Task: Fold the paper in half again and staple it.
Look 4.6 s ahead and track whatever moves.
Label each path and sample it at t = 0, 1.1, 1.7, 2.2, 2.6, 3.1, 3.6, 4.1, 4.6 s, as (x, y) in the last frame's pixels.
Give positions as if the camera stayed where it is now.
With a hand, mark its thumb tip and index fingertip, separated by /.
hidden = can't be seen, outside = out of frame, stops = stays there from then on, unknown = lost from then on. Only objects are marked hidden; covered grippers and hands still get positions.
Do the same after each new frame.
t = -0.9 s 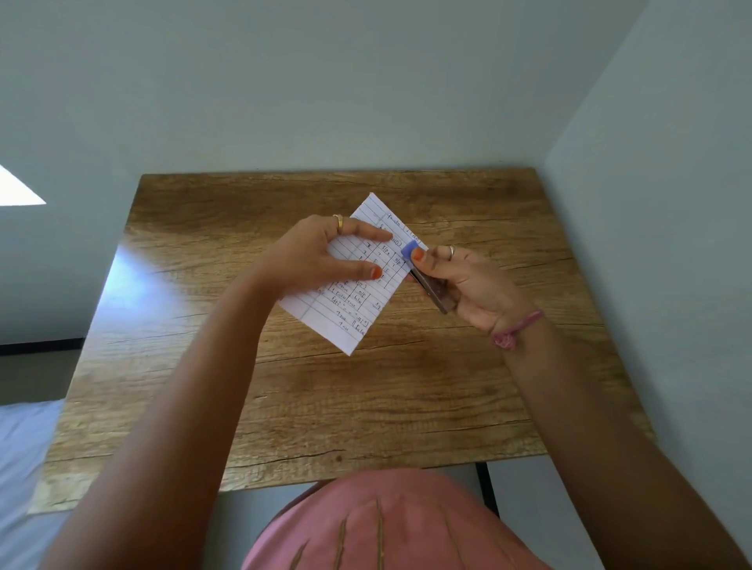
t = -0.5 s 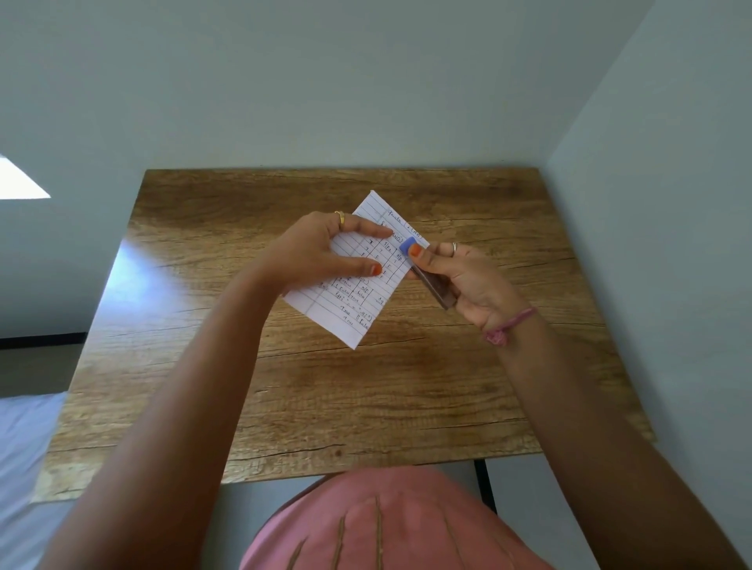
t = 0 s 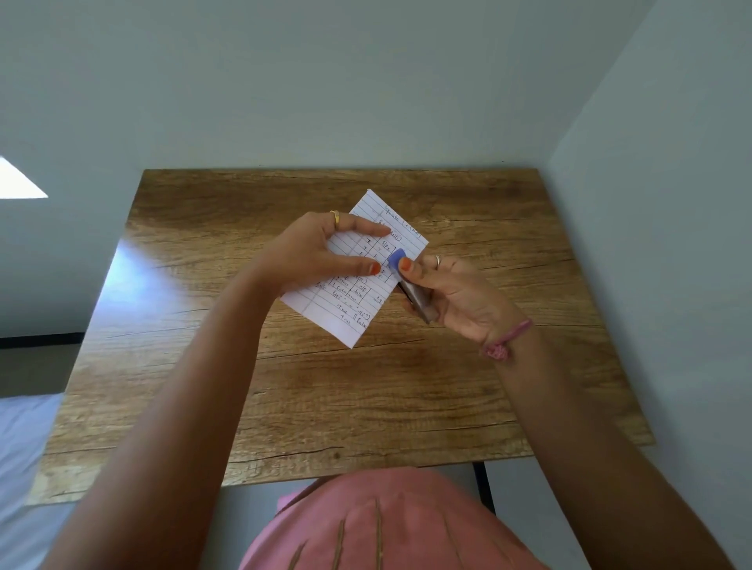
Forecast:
folded lined paper with handwriting: (356, 268) (349, 270) (364, 273) (362, 273) (337, 271) (319, 269) stops
metal stapler with blue tip: (415, 289) (408, 290) (420, 284) (419, 285) (424, 290) (427, 255) stops
left hand: (379, 268)/(393, 229) (383, 263)/(388, 235) (367, 269)/(375, 239) (357, 277)/(363, 254) (335, 276)/(334, 252) (316, 273)/(314, 250) (311, 270)/(309, 248) (293, 269)/(287, 252) (290, 279)/(282, 264)
right hand: (400, 267)/(389, 270) (384, 266)/(379, 269) (399, 261)/(390, 267) (400, 267)/(393, 273) (408, 270)/(408, 260) (411, 239)/(431, 243) (366, 262)/(385, 250) (337, 289)/(342, 283) (356, 278)/(357, 275)

